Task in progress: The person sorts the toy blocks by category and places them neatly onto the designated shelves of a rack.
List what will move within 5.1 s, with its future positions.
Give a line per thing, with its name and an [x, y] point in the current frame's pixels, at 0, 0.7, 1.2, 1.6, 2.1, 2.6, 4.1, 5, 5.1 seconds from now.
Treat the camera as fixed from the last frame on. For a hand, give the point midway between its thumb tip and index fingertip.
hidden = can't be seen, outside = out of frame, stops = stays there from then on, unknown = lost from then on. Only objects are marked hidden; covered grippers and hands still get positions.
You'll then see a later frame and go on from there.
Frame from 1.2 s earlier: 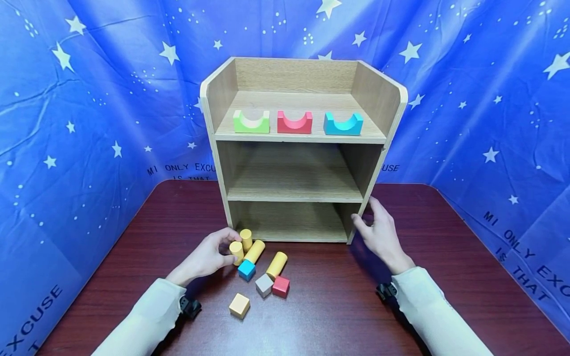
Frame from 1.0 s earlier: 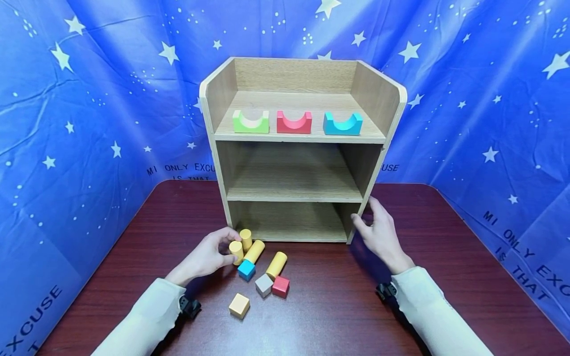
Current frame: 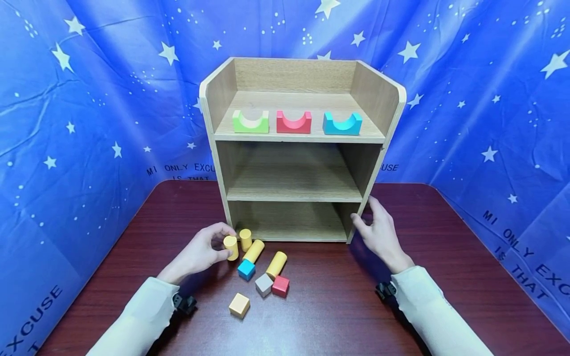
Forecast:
yellow cylinder block: [231, 247] [230, 245] [232, 242] [235, 239] [243, 235] [254, 230] [280, 217] [297, 209] [299, 207]
left hand: [236, 247] [236, 244] [238, 240] [241, 238] [250, 235] [260, 229] [288, 215] [304, 207] [307, 205]

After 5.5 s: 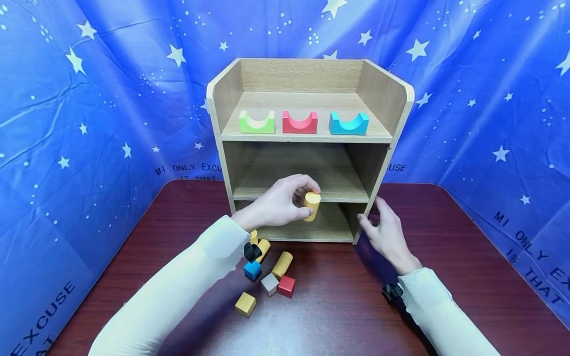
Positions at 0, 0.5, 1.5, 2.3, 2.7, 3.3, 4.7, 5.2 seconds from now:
yellow cylinder block: [311, 206] [319, 200] [333, 185] [341, 182] stops
left hand: [319, 204] [326, 197] [341, 182] [350, 178] [352, 177] [351, 177] [326, 185] [317, 195]

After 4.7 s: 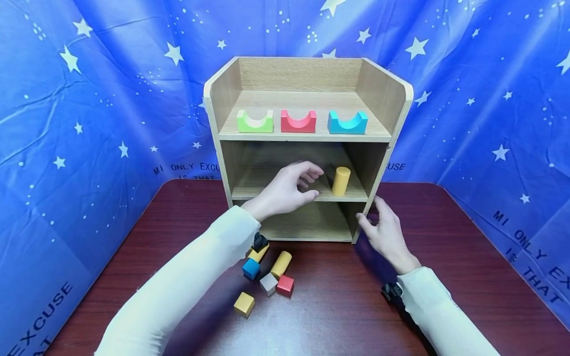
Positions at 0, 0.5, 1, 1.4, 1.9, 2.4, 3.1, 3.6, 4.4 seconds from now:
left hand: [325, 184] [316, 195] [307, 206] [296, 212] [284, 218] [273, 224] [259, 228] [256, 233] [257, 236]

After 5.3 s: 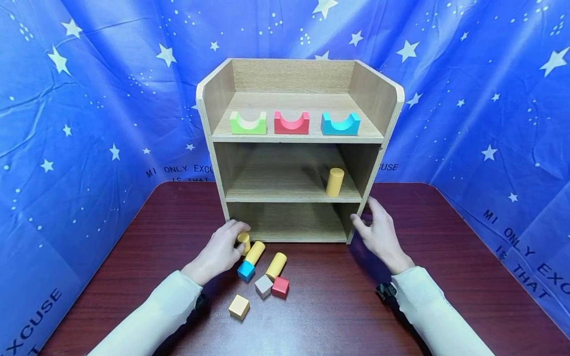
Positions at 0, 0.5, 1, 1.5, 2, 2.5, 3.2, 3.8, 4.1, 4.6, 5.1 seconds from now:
yellow cylinder block: [244, 243] [240, 245] [241, 245] [238, 247] [237, 247] [237, 248] [234, 245] [237, 240] [242, 236] [249, 230] [260, 221]
left hand: [250, 238] [246, 241] [246, 241] [245, 244] [243, 245] [243, 247] [240, 245] [244, 239] [248, 237] [256, 230] [267, 220]

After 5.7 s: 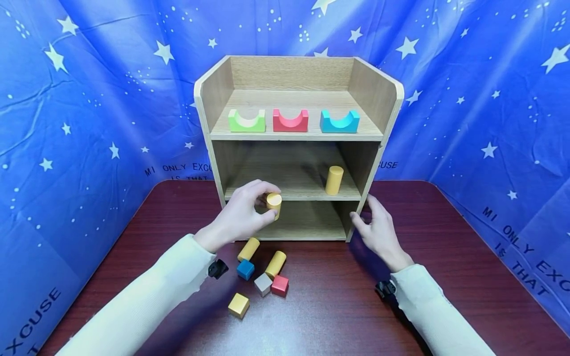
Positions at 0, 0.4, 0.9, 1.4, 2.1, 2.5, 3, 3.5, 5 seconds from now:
yellow cylinder block: [273, 206] [286, 200] [296, 191] [301, 185] [301, 180] stops
left hand: [281, 205] [293, 197] [305, 189] [309, 181] [309, 174] [311, 174] [311, 173] [309, 174] [283, 190]

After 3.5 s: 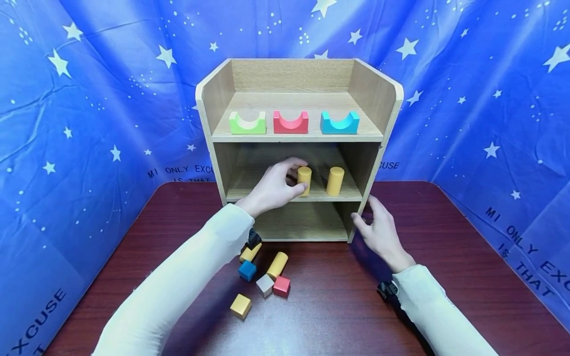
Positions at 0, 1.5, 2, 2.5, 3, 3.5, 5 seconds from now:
left hand: [310, 175] [284, 191] [279, 199] [274, 212] [269, 223] [264, 230] [261, 240]

